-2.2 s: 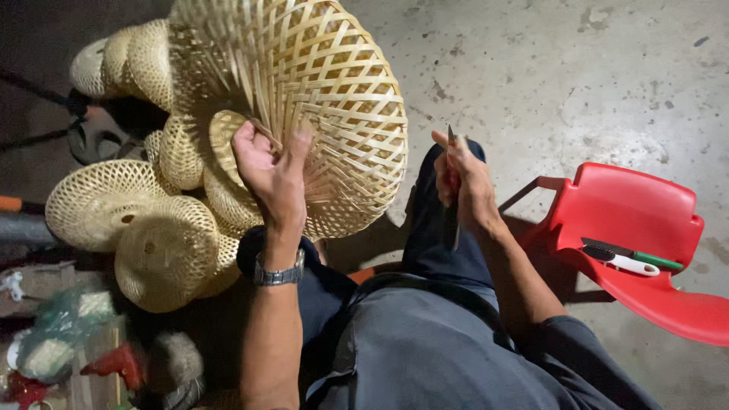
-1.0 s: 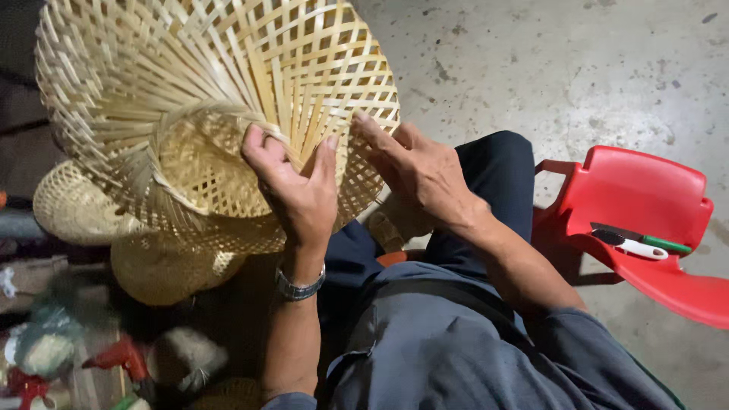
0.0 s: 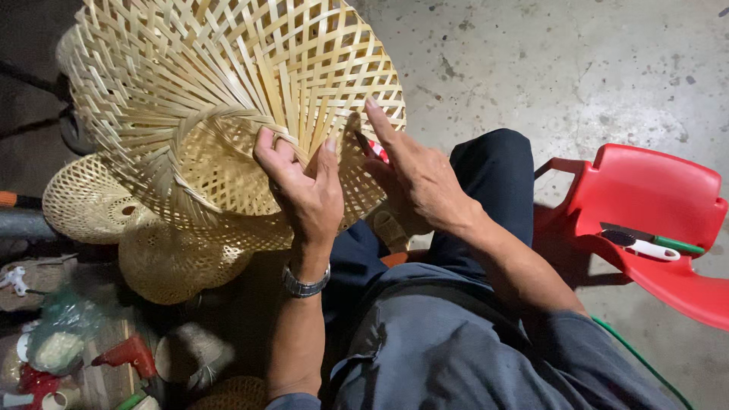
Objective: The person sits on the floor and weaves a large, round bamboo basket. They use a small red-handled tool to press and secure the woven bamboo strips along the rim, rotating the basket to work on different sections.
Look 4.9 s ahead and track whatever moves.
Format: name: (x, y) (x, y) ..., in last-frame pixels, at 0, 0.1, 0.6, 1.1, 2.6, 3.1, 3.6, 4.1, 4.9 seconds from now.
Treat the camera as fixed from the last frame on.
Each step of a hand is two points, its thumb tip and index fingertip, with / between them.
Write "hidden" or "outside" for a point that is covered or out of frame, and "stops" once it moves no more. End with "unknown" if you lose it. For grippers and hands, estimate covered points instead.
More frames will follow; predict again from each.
large round woven bamboo basket: (237, 114) (229, 116) (220, 114) (209, 117) (192, 115) (179, 122) (182, 124) (211, 121) (184, 118)
knife with red band and wooden handle: (399, 174) (400, 176) (407, 183) (413, 156) (408, 180) (409, 173) (399, 194) (435, 165) (417, 165)
left hand: (329, 141)/(276, 119) (327, 143)/(274, 123) (310, 142)/(255, 125) (320, 154)/(264, 132) (296, 150)/(240, 137) (304, 150)/(244, 140) (303, 147)/(242, 130) (287, 147)/(235, 132) (291, 158)/(232, 141)
right hand: (372, 169)/(378, 105) (371, 169)/(363, 117) (383, 175)/(387, 118) (364, 148)/(373, 121) (384, 164)/(379, 117) (359, 170)/(367, 99) (345, 200)/(325, 162) (402, 150)/(409, 109) (360, 170)/(352, 128)

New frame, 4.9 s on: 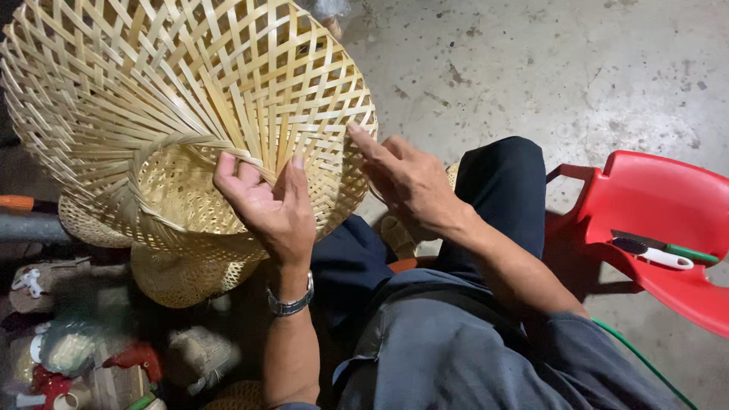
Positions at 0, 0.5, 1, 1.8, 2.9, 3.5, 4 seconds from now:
large round woven bamboo basket: (191, 120) (203, 126) (215, 127) (211, 125) (218, 127) (227, 131) (205, 136)
knife with red band and wooden handle: (422, 167) (409, 167) (409, 164) (405, 168) (434, 155) (436, 152) (426, 155)
left hand: (296, 159)/(239, 142) (300, 160)/(246, 139) (297, 161)/(246, 138) (314, 163)/(259, 134) (279, 145)/(215, 115) (271, 144)/(213, 117) (268, 146)/(210, 114)
right hand: (365, 171)/(357, 129) (365, 158)/(373, 141) (370, 160)/(366, 141) (363, 165)/(362, 147) (374, 156)/(371, 104) (374, 160)/(337, 136) (360, 169)/(341, 121)

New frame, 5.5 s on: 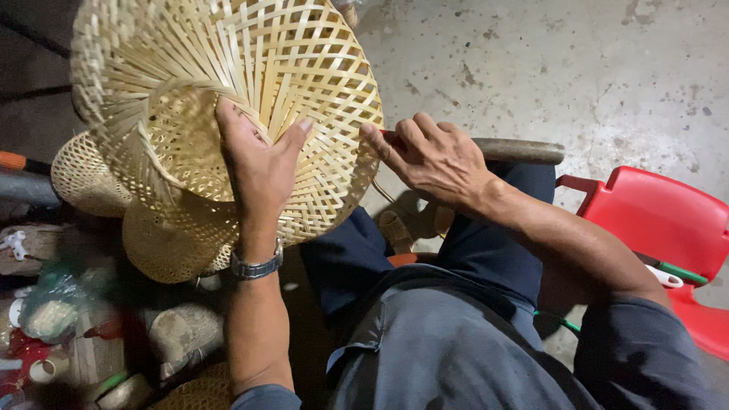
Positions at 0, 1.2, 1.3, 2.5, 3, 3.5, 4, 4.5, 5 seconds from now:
large round woven bamboo basket: (228, 112) (205, 105) (205, 105) (242, 107) (280, 127) (286, 124) (282, 120) (278, 119) (261, 106)
knife with red band and wooden handle: (467, 146) (425, 159) (425, 159) (442, 143) (455, 142) (455, 148) (424, 176) (431, 176) (441, 170)
left hand: (307, 120)/(242, 79) (297, 115)/(232, 87) (300, 116)/(235, 89) (278, 130)/(232, 89) (279, 139)/(263, 100) (278, 145)/(262, 100) (276, 142)/(257, 100) (279, 145)/(255, 98) (274, 141)/(236, 90)
right hand: (399, 151)/(363, 124) (356, 158)/(351, 101) (356, 159)/(341, 110) (378, 148)/(379, 78) (397, 160)/(360, 136) (422, 109)/(413, 80) (389, 177)/(385, 109) (383, 175)/(369, 133) (412, 140)/(411, 92)

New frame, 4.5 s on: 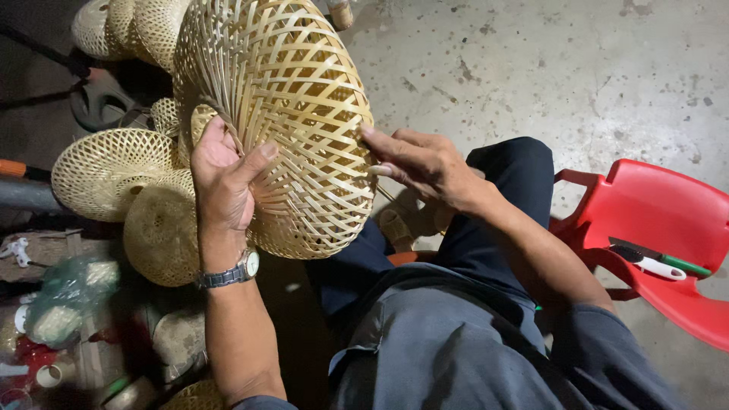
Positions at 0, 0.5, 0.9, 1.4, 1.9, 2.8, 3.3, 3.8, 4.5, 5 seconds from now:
large round woven bamboo basket: (273, 120) (255, 107) (233, 96) (247, 103) (257, 112) (216, 95) (208, 103) (246, 108) (246, 117) (201, 115)
knife with red band and wooden handle: (427, 173) (438, 168) (429, 153) (437, 144) (447, 144) (421, 191) (417, 201) (452, 167) (429, 154) (422, 161)
left hand: (274, 145)/(250, 99) (269, 142)/(230, 91) (272, 142)/(216, 93) (273, 146)/(233, 96) (274, 148)/(240, 104) (292, 154)/(220, 116) (323, 164)/(243, 145) (299, 164)/(242, 123) (290, 165)/(242, 120) (313, 168)/(236, 132)
right hand: (379, 173)/(364, 131) (407, 138)/(405, 90) (384, 160)/(392, 97) (382, 163)/(385, 97) (388, 159)/(359, 135) (390, 145)/(388, 100) (393, 138)/(388, 107) (449, 98)/(438, 74) (402, 136)/(413, 77) (364, 157)/(374, 100)

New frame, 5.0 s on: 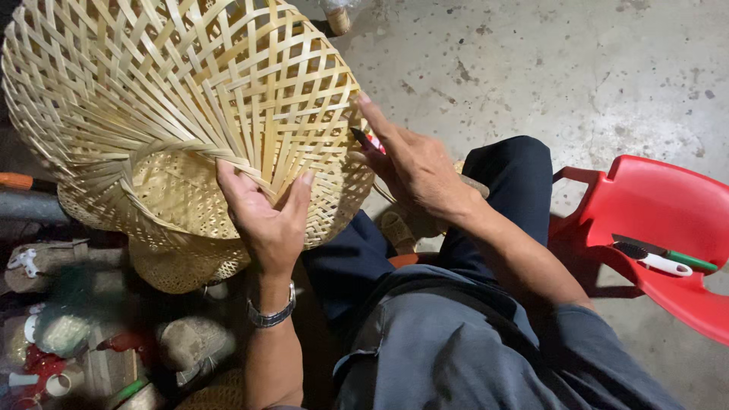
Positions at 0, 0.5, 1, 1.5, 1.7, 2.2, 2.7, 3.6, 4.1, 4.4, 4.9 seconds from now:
large round woven bamboo basket: (191, 123) (198, 128) (192, 130) (203, 128) (209, 128) (215, 124) (213, 114) (246, 115) (261, 121) (243, 125) (233, 118)
knife with red band and wooden handle: (417, 163) (398, 191) (410, 175) (414, 176) (398, 185) (481, 121) (405, 166) (427, 166) (417, 173) (410, 175) (423, 181)
left hand: (307, 173)/(228, 139) (317, 169)/(237, 137) (320, 166)/(238, 136) (324, 167)/(247, 136) (312, 164)/(233, 134) (295, 173)/(221, 131) (301, 175)/(231, 133) (252, 140)/(235, 134) (286, 128)/(255, 109) (281, 127)/(249, 114) (282, 144)/(246, 122)
right hand: (358, 160)/(366, 103) (347, 202)/(331, 165) (366, 169)/(366, 106) (357, 164)/(350, 118) (345, 194)/(332, 156) (468, 75)/(480, 41) (374, 162)/(380, 89) (397, 136)/(394, 137) (379, 159)/(379, 127) (375, 166)/(372, 131) (395, 133)/(383, 134)

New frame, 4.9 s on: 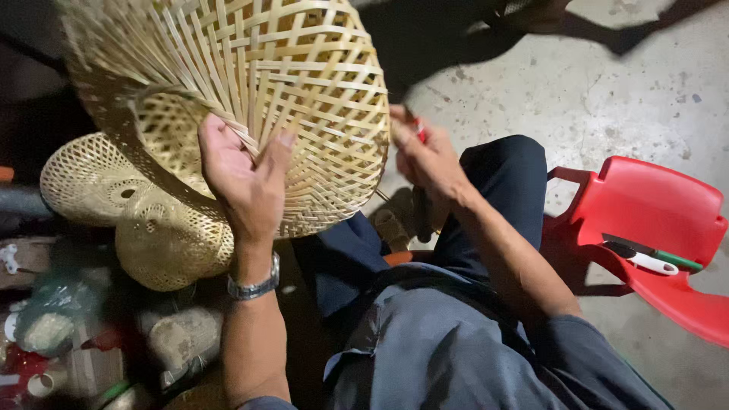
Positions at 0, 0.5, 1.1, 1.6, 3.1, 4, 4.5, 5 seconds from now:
large round woven bamboo basket: (233, 105) (235, 102) (208, 104) (204, 109) (222, 115) (217, 113) (239, 115) (235, 102)
knife with red band and wooden handle: (421, 177) (402, 175) (415, 159) (403, 163) (408, 150) (410, 156) (417, 152) (413, 162)
left hand: (282, 133)/(246, 110) (282, 111)/(242, 76) (286, 119)/(233, 78) (301, 128)/(261, 105) (316, 131)/(281, 101) (306, 130)/(270, 100) (304, 135)/(266, 96) (324, 155)/(264, 104)
right hand: (395, 127)/(383, 129) (371, 138)/(367, 151) (366, 147)/(372, 120) (357, 156)/(365, 132) (359, 175)/(350, 139) (355, 173)/(347, 139) (375, 134)/(381, 89) (373, 145)/(381, 105)

